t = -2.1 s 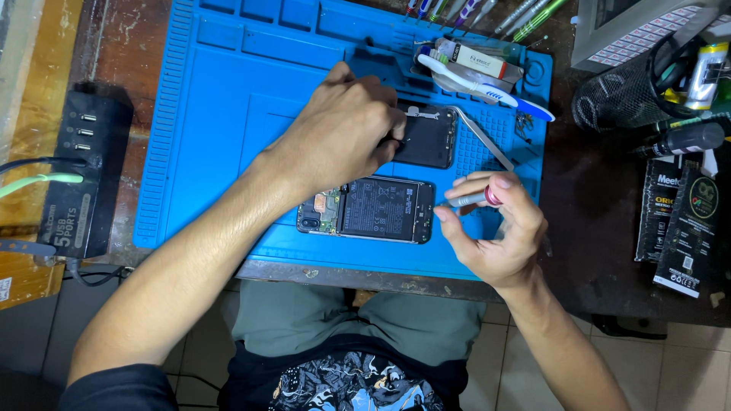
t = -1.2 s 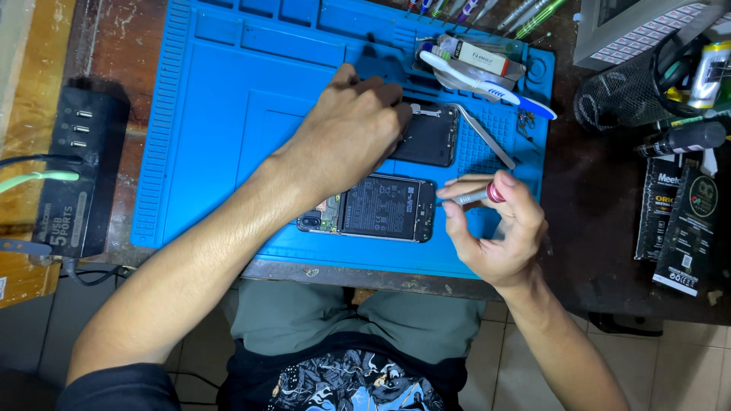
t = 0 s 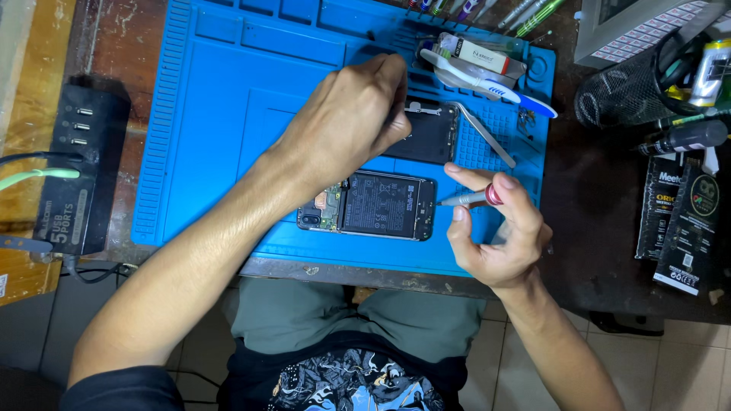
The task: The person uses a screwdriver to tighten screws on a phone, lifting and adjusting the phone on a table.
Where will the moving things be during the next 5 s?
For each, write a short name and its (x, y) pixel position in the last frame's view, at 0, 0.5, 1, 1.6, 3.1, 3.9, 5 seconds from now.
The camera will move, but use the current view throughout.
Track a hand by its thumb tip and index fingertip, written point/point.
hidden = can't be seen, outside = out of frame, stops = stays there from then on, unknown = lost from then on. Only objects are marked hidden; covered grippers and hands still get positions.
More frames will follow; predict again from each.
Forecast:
silver precision screwdriver with red cap: (472, 199) (471, 201) (470, 202) (467, 202) (471, 192) (590, 153) (573, 149)
left hand: (398, 111)/(393, 105) (400, 101)/(392, 98) (396, 96)/(389, 91) (399, 101)/(413, 85) (429, 171)/(433, 152) (469, 170)/(463, 153) (462, 169)/(455, 143)
right hand: (458, 203)/(498, 178) (445, 203)/(494, 188) (445, 201)/(491, 191) (448, 204)/(485, 191) (446, 200)/(493, 172) (498, 175)/(651, 149) (516, 155)/(679, 129)

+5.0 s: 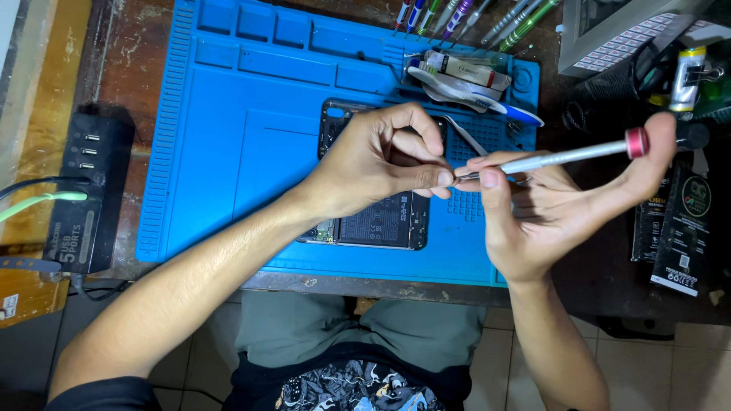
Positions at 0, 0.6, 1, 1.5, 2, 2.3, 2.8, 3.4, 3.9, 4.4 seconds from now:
silver precision screwdriver with red cap: (553, 160) (482, 209) (467, 215) (463, 220) (461, 228) (462, 230) (460, 229) (459, 227) (461, 226) (458, 231)
left hand: (448, 182)/(441, 157) (432, 137)/(425, 135) (429, 134)/(422, 132) (369, 120)/(372, 109) (387, 152)/(386, 150) (388, 152)/(390, 149) (381, 149)/(383, 148) (377, 147)/(380, 144) (387, 152)/(384, 146) (388, 153)/(383, 140)
right hand: (501, 166)/(650, 138) (447, 223)/(513, 179) (440, 229)/(494, 192) (450, 231)/(488, 200) (439, 238)/(484, 212) (438, 231)/(480, 217) (435, 230)/(480, 214) (438, 231)/(480, 213) (439, 237)/(484, 209) (436, 237)/(477, 220)

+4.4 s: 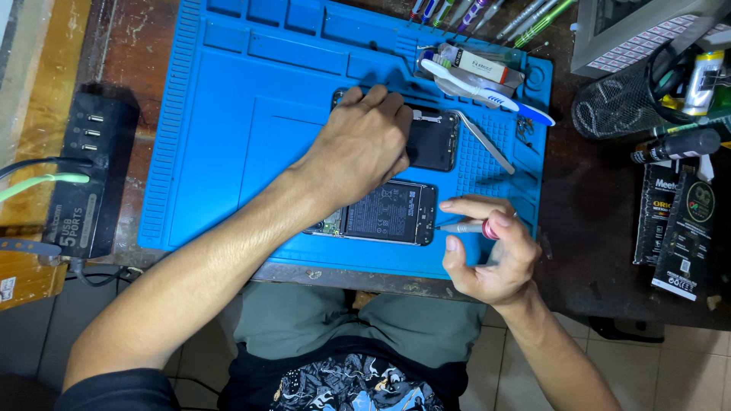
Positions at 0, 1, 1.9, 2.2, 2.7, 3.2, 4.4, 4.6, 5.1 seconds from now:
silver precision screwdriver with red cap: (468, 227) (468, 226) (474, 222) (467, 230) (471, 225) (471, 223) (582, 130) (578, 138) (510, 98)
left hand: (398, 146)/(393, 133) (411, 111)/(405, 107) (399, 61)/(406, 58) (390, 80)/(404, 80) (415, 101)/(413, 96) (444, 134)/(435, 112) (456, 149)/(451, 131) (454, 148)/(446, 131) (400, 62)/(388, 64)
right hand: (445, 232)/(490, 216) (443, 227)/(490, 220) (452, 232)/(495, 210) (445, 232)/(483, 224) (446, 232)/(492, 215) (446, 228)/(494, 210) (543, 128)/(713, 101) (535, 122)/(697, 90) (477, 101)/(609, 47)

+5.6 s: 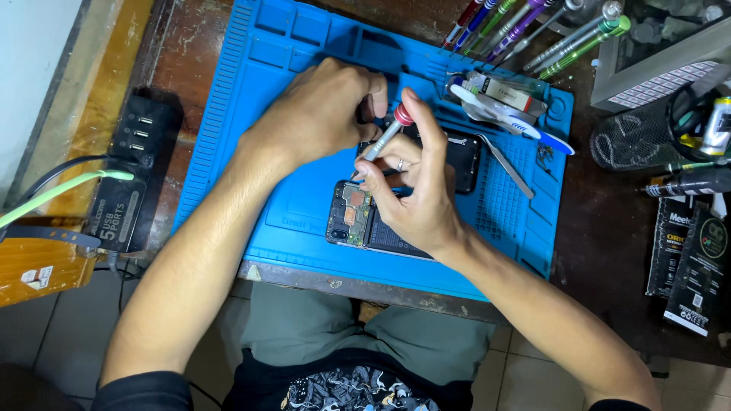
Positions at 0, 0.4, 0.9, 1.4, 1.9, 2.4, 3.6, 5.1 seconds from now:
silver precision screwdriver with red cap: (383, 140) (369, 150) (355, 167) stops
left hand: (360, 127)/(375, 118) (365, 127)/(375, 120) (358, 140)/(374, 121) (357, 124)/(374, 130) (345, 137)/(368, 145) (354, 146)/(362, 161) (354, 102)/(354, 101) (368, 72)/(380, 69)
right hand: (362, 164)/(409, 96) (354, 176)/(386, 113) (348, 184)/(363, 141) (355, 185)/(360, 154) (341, 184)/(363, 143) (338, 179)/(359, 150) (337, 185)/(353, 156) (344, 179)/(354, 149)

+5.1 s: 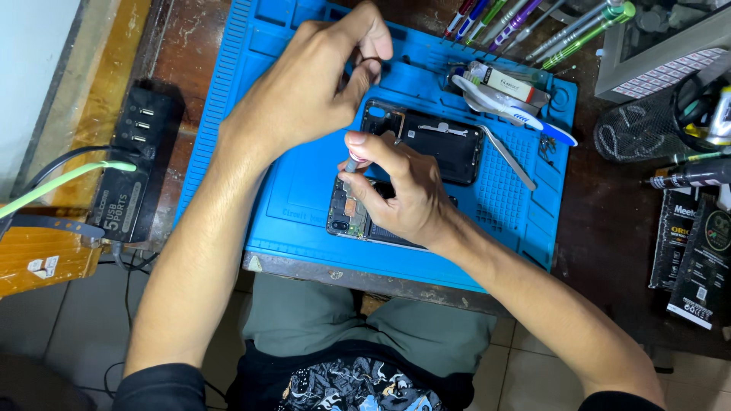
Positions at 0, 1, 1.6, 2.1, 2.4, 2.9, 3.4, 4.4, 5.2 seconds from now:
silver precision screwdriver with red cap: (354, 161) (556, 91) (557, 82) (549, 74) (415, 120) (366, 151) (356, 161) (347, 168) (347, 168)
left hand: (368, 61)/(380, 58) (446, 105)/(444, 100) (446, 109)/(437, 96) (435, 69)/(432, 93) (363, 116)/(378, 124) (360, 124)/(364, 134) (354, 129)/(369, 140) (348, 134)/(367, 145) (350, 142)/(363, 148)
right hand: (345, 171)/(354, 139) (505, 100)/(650, 72) (524, 92)/(659, 60) (517, 77)/(637, 38) (385, 138)/(464, 69) (347, 177)/(384, 111) (343, 181)/(366, 127) (325, 180)/(350, 142) (329, 180)/(347, 151)

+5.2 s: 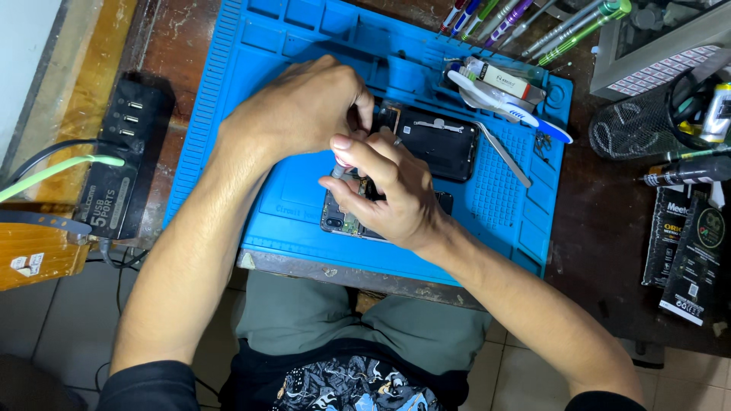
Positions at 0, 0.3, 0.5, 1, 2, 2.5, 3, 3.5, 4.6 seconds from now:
silver precision screwdriver with red cap: (342, 163) (342, 164) (341, 163) (340, 167) (341, 168) (335, 177) (365, 154) (564, 75) (551, 81)
left hand: (345, 137)/(359, 143) (344, 138)/(345, 151) (348, 138)/(355, 147) (352, 144)/(352, 149) (359, 117)/(367, 119) (383, 112)/(382, 97) (399, 97)/(392, 81) (444, 98)/(436, 82) (443, 100)/(437, 84)
right hand: (323, 176)/(342, 145) (335, 177)/(342, 143) (323, 174)/(341, 143) (325, 178)/(341, 151) (332, 179)/(337, 152) (324, 180)/(335, 161) (338, 177)/(389, 110) (440, 101)/(586, 47) (445, 99)/(585, 45)

